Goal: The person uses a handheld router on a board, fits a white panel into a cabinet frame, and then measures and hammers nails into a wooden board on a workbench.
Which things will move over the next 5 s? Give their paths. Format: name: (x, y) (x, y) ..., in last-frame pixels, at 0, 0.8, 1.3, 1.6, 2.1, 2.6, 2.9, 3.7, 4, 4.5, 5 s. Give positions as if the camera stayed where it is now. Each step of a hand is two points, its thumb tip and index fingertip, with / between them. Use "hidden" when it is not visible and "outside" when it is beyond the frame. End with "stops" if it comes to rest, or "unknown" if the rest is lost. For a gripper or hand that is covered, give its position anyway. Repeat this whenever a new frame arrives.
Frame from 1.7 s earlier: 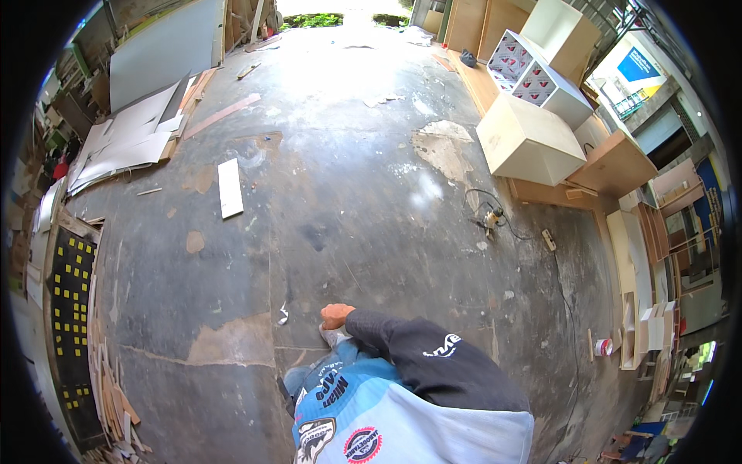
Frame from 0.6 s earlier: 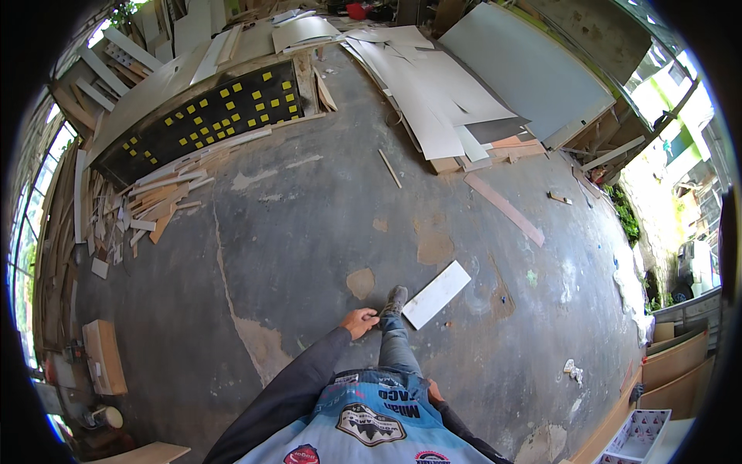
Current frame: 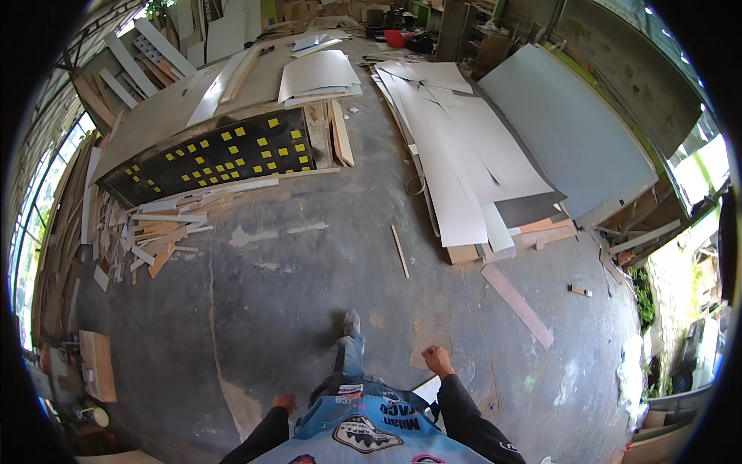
wide curled beige laminate sheet: (318, 73) (318, 73) (318, 73) (318, 73) (324, 77) (327, 72) (326, 77) (321, 78) (318, 76) (316, 67) (295, 50)
left hand: (296, 401)/(294, 402) (317, 154)/(316, 156) (324, 122)/(319, 127) (333, 120)/(318, 128) (340, 121)/(323, 127) (362, 116)/(334, 109) (360, 129)/(333, 120) (343, 129)/(323, 126) (336, 118)/(315, 120) (311, 99)/(297, 109) (280, 80)/(267, 82)
right hand: (419, 353)/(421, 354) (429, 229)/(430, 233) (411, 127)/(411, 131) (374, 95)/(374, 97) (335, 73)/(332, 66) (348, 77)/(337, 70) (354, 79)/(342, 71) (342, 71)/(335, 66) (330, 65)/(329, 64) (327, 56)/(325, 55) (320, 41)/(318, 39)

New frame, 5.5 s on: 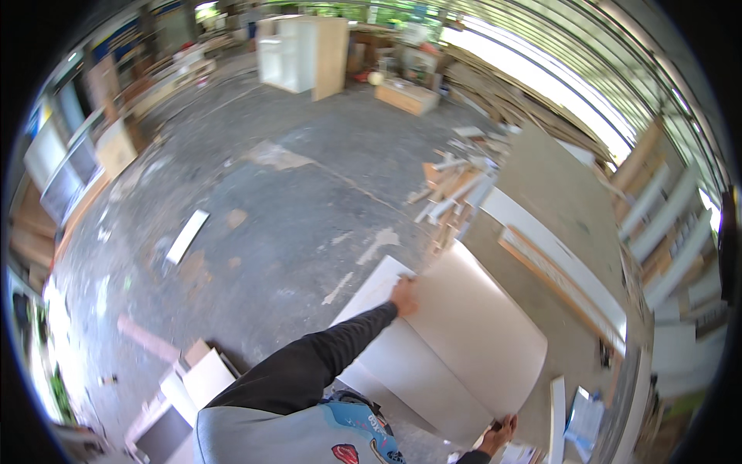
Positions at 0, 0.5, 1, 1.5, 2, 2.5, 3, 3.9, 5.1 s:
wide curled beige laminate sheet: (478, 327) (482, 324) (484, 329) (482, 329) (486, 337) (487, 335) (496, 331) stops
left hand: (418, 304)/(420, 282) (378, 327)/(371, 302) (377, 347)/(365, 311) (370, 368)/(363, 314) (366, 370)/(358, 314) (337, 363)/(338, 314) (456, 383)/(456, 361) outside outside
right hand: (510, 419)/(514, 416) (503, 417)/(510, 414) (494, 420)/(500, 418) (498, 415)/(505, 417) (492, 422)/(499, 415) (472, 421)/(481, 412) outside outside outside

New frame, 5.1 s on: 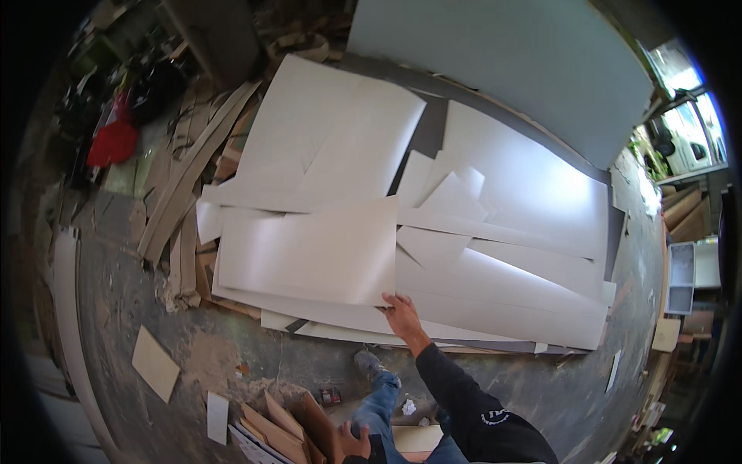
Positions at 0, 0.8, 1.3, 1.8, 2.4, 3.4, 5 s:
long rectangular beige laminate sheet: (308, 253) (563, 339) (609, 410) (583, 461) outside outside outside
left hand: (367, 426)/(343, 417) (525, 305)/(524, 303) (631, 367)/(631, 368) (610, 425)/(607, 426) (592, 443)/(591, 438) (600, 440)/(599, 437) (609, 438)/(608, 437)
right hand: (383, 295)/(378, 292) outside/(575, 455) outside outside outside outside outside

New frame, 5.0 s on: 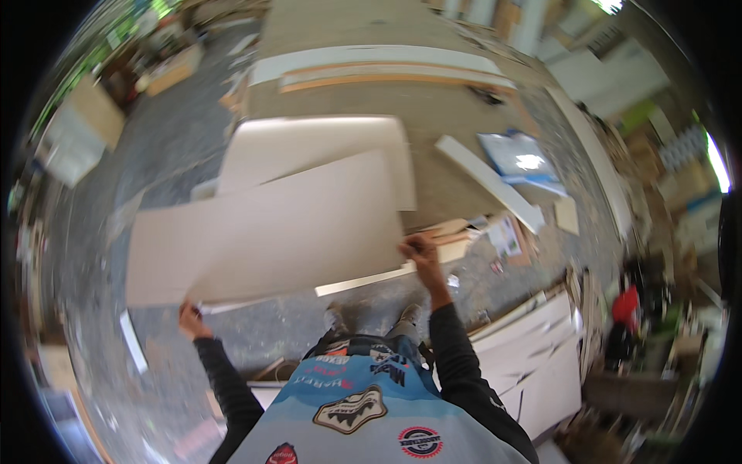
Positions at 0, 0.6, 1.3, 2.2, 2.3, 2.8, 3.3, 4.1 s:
long rectangular beige laminate sheet: (272, 238) (447, 198) (492, 157) (553, 162) (563, 164) (551, 143) (543, 89) (446, 28)
left hand: (187, 299)/(190, 299) (318, 205)/(330, 206) (480, 177)/(469, 174) (563, 184)/(558, 177) (570, 181)/(565, 176) (562, 161)/(558, 155) (552, 103)/(547, 100) (490, 131)/(488, 141)
right hand: (402, 248)/(405, 248) (543, 303)/(544, 304) (584, 309)/(581, 309) (601, 288)/(600, 288) (612, 272)/(610, 275) (607, 166)/(597, 168) (571, 101)/(565, 99) (469, 32)/(464, 32)

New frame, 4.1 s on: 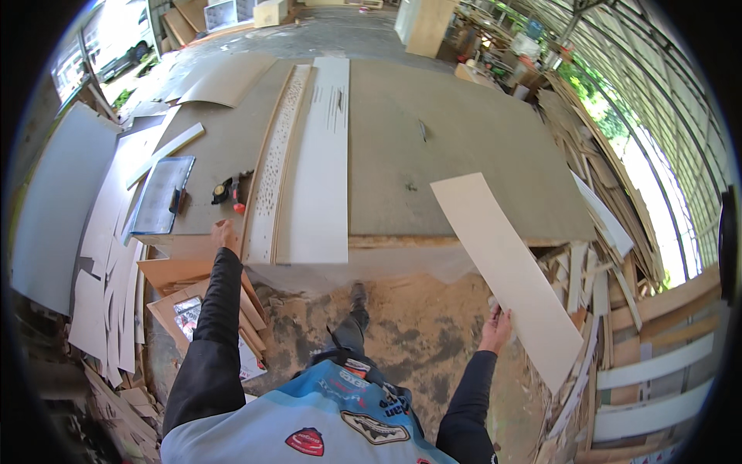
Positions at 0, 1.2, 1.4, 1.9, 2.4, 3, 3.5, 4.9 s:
long rectangular beige laminate sheet: (510, 273) (500, 208) stops
black and yellow tape measure: (220, 191) (371, 153) (400, 159) (438, 153) (451, 145) (449, 147) (449, 147) (402, 219)
left hand: (227, 219)/(222, 220) (377, 167)/(366, 158) (409, 169)/(395, 159) (351, 150)/(353, 148) (279, 150)/(280, 150) (275, 147)/(275, 147) (274, 147)/(274, 147) (370, 246)/(366, 232)
right hand: (510, 310)/(508, 304) (389, 167)/(390, 130) (397, 174)/(396, 146) (429, 159)/(434, 155) (446, 156)/(445, 155) (444, 152)/(443, 152) (443, 154)/(442, 154) (394, 227)/(395, 210)

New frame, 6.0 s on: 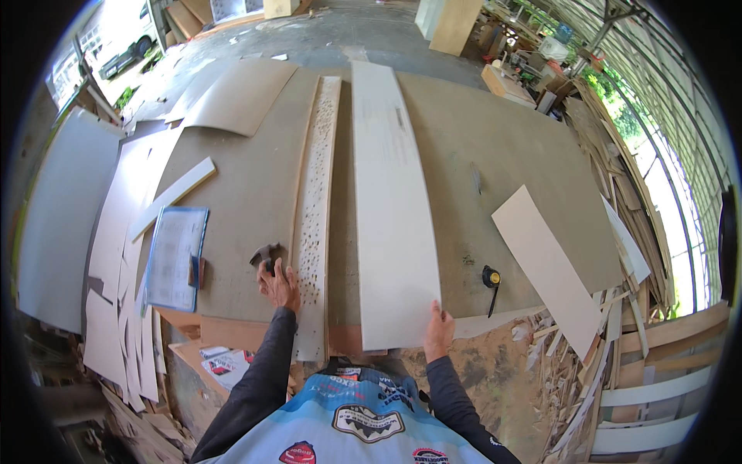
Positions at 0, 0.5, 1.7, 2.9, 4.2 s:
claw hammer with red and black handle: (269, 262) (268, 257) (387, 361) (310, 296) (305, 280)
long wooden fence board with nail holes: (315, 209) (315, 209) (312, 204) (297, 231) (287, 229)
left hand: (290, 269)/(278, 260) (279, 262)/(268, 251) (325, 321)/(298, 288) (291, 307)/(293, 296) (282, 305)/(284, 296)
right hand: (437, 303)/(434, 317) (424, 287)/(426, 285) (372, 354)/(375, 357) (315, 297)/(319, 303) (307, 281)/(309, 290)

